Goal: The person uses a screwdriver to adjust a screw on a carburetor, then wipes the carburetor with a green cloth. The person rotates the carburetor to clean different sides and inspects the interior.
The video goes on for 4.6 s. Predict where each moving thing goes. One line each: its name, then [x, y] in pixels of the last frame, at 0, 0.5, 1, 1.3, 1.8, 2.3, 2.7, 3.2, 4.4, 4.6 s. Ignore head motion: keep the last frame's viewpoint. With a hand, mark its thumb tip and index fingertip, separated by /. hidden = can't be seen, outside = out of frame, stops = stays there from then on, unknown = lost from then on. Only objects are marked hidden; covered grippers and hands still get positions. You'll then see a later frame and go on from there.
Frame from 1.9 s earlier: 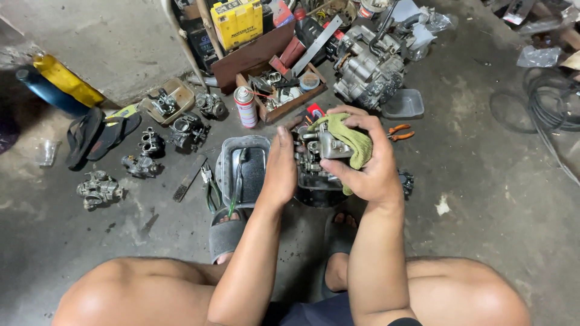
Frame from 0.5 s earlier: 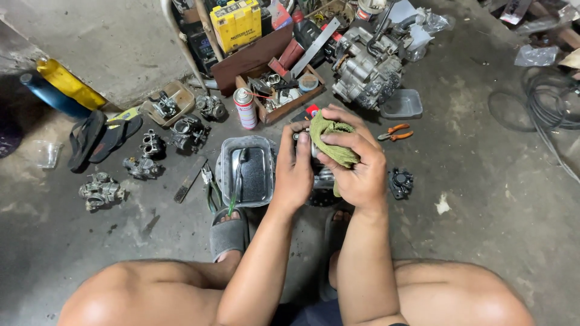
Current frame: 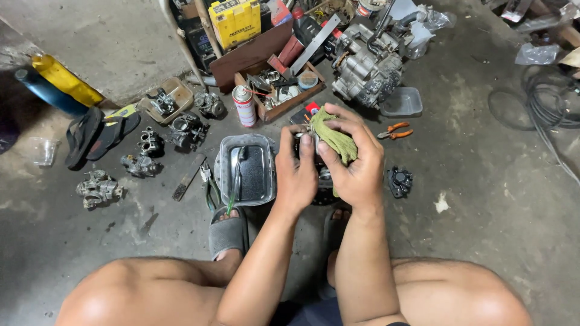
silver metal carburetor: [317, 156] [324, 158] [320, 160] [319, 157] [316, 159] [323, 163] [325, 168] [324, 169] [323, 165] [322, 159]
green cloth: [334, 140] [337, 145] [328, 138] [328, 137] [323, 139] [333, 140] [330, 148] [332, 151] [334, 144] [348, 147]
left hand: [305, 138]/[310, 131] [303, 136]/[309, 139] [300, 137]/[306, 140] [305, 140]/[304, 139] [302, 140]/[301, 140] [311, 148]/[309, 143] [311, 149]/[315, 144] [309, 155]/[312, 152] [294, 147]/[303, 148] [292, 143]/[301, 144]
right hand: [318, 142]/[326, 127] [364, 145]/[340, 143] [328, 149]/[329, 127] [330, 144]/[324, 127] [327, 147]/[317, 131] [349, 137]/[335, 131] [347, 152]/[329, 151] [353, 145]/[323, 145] [361, 138]/[329, 130] [376, 130]/[348, 119]

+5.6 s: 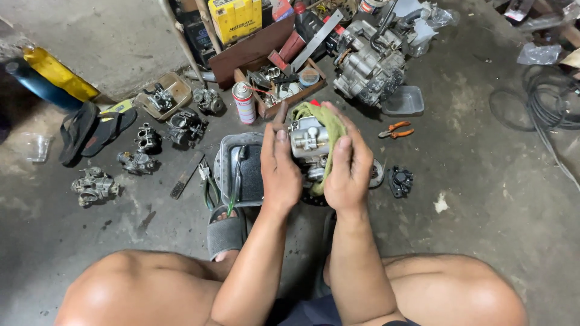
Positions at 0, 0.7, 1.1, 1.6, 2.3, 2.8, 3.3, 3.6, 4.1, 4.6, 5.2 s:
silver metal carburetor: [310, 148] [317, 147] [321, 151] [326, 151] [307, 148] [299, 146] [298, 149] [291, 146] [297, 146] [306, 148] [305, 147]
green cloth: [332, 136] [347, 143] [343, 135] [351, 136] [337, 145] [328, 137] [333, 145] [325, 147] [332, 148] [341, 158] [341, 171]
left hand: [280, 128]/[290, 109] [342, 156]/[304, 124] [346, 168]/[311, 126] [352, 170]/[314, 130] [318, 163]/[296, 124] [324, 157]/[285, 117] [314, 145]/[293, 116] [297, 140]/[284, 117] [298, 144]/[290, 121] [312, 143]/[304, 118] [309, 140]/[304, 119]
right hand: [346, 136]/[326, 110] [360, 142]/[347, 155] [362, 136]/[351, 125] [368, 132]/[360, 120] [337, 139]/[331, 124] [324, 136]/[327, 138] [331, 139]/[331, 128] [325, 151]/[319, 141] [326, 148]/[316, 133] [330, 140]/[337, 131] [330, 138]/[334, 133]

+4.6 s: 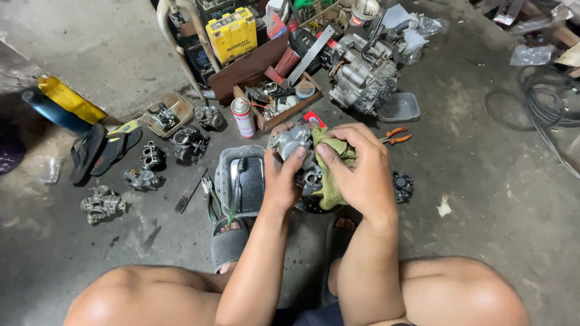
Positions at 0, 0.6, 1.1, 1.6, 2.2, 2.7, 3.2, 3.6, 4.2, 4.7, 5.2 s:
silver metal carburetor: [298, 156] [298, 155] [298, 151] [294, 150] [283, 154] [289, 152] [289, 154] [285, 147] [298, 145] [296, 151] [304, 156]
green cloth: [332, 163] [332, 176] [326, 175] [315, 179] [312, 171] [319, 175] [323, 172] [323, 152] [326, 156] [329, 158] [333, 166]
left hand: [304, 150]/[296, 127] [301, 148]/[296, 128] [293, 137]/[292, 136] [297, 137]/[296, 131] [271, 142]/[274, 125] [286, 145]/[279, 128] [272, 142]/[281, 125] [252, 137]/[266, 123] [270, 127]/[286, 123] [263, 128]/[288, 124] [266, 132]/[291, 119]
right hand: [320, 147]/[326, 138] [320, 145]/[324, 140] [329, 139]/[331, 136] [303, 157]/[300, 156] [309, 159]/[304, 155] [325, 153]/[317, 152] [342, 137]/[336, 136] [311, 152]/[320, 132] [348, 140]/[335, 129] [309, 173]/[320, 140] [360, 135]/[347, 134]

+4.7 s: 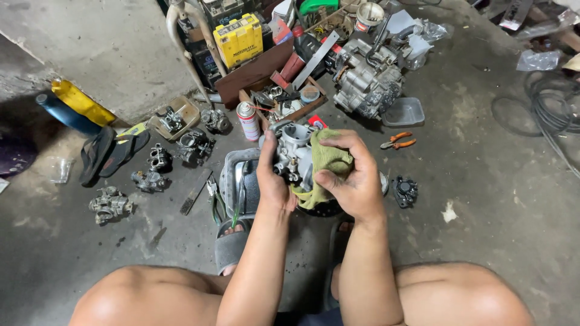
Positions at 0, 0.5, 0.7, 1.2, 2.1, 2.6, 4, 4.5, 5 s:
silver metal carburetor: [297, 155] [304, 159] [304, 163] [299, 163] [299, 161] [300, 167] [303, 165] [295, 169] [286, 164]
green cloth: [328, 161] [333, 169] [345, 164] [331, 161] [331, 163] [337, 172] [335, 156] [335, 167] [325, 173]
left hand: [264, 132]/[289, 128] [268, 135]/[292, 123] [280, 147]/[298, 115] [296, 144]/[292, 118] [301, 169]/[288, 116] [300, 165]/[289, 134] [306, 167]/[295, 148] [279, 156]/[288, 137] [254, 137]/[276, 131]
right hand: [308, 176]/[320, 143] [359, 139]/[347, 138] [362, 144]/[355, 136] [309, 173]/[312, 149] [300, 178]/[319, 143] [318, 172]/[328, 150] [332, 158]/[334, 137] [348, 146]/[341, 139] [322, 164]/[320, 153]

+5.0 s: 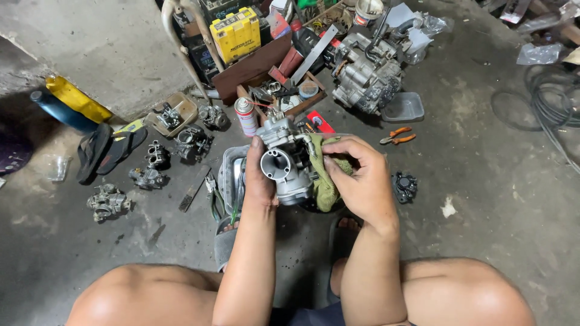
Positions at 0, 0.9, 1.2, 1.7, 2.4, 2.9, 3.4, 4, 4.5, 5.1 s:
silver metal carburetor: [286, 161] [298, 180] [302, 181] [300, 180] [298, 178] [289, 167] [281, 171] [287, 171] [290, 171] [296, 165]
green cloth: [326, 170] [338, 185] [340, 188] [335, 191] [336, 181] [346, 171] [329, 178] [326, 178] [323, 174] [336, 175]
left hand: [254, 134]/[276, 127] [292, 155]/[296, 148] [297, 160]/[303, 152] [291, 161]/[299, 152] [288, 148]/[308, 133] [255, 138]/[274, 138] [247, 139]/[271, 126] [260, 142]/[279, 135] [261, 139]/[277, 137] [257, 130]/[285, 128]
right hand: [323, 161]/[321, 150] [326, 164]/[338, 154] [333, 170]/[337, 160] [331, 163]/[328, 158] [344, 146]/[345, 137] [378, 150]/[371, 147] [332, 155]/[335, 147] [325, 157]/[328, 155] [320, 169]/[309, 171] [301, 186]/[317, 144]

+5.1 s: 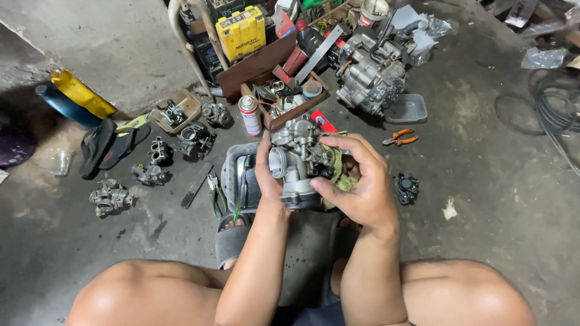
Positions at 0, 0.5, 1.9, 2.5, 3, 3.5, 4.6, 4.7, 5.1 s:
silver metal carburetor: [299, 163] [311, 160] [296, 156] [306, 161] [318, 170] [305, 166] [304, 163] [309, 165] [300, 160]
green cloth: [340, 174] [340, 166] [331, 169] [339, 159] [348, 185] [339, 166] [342, 165] [343, 162] [334, 164]
left hand: [260, 128]/[288, 126] [297, 130]/[303, 129] [269, 128]/[291, 130] [290, 121]/[300, 113] [293, 157]/[314, 124] [275, 146]/[316, 114] [266, 160]/[281, 116] [273, 161]/[292, 116] [276, 126]/[291, 119]
right hand: [305, 184]/[322, 143] [317, 163]/[327, 142] [334, 162]/[330, 155] [334, 157]/[351, 127] [348, 151]/[352, 146] [331, 178]/[331, 143] [330, 162]/[335, 161] [333, 161]/[333, 162] [326, 174]/[334, 163]

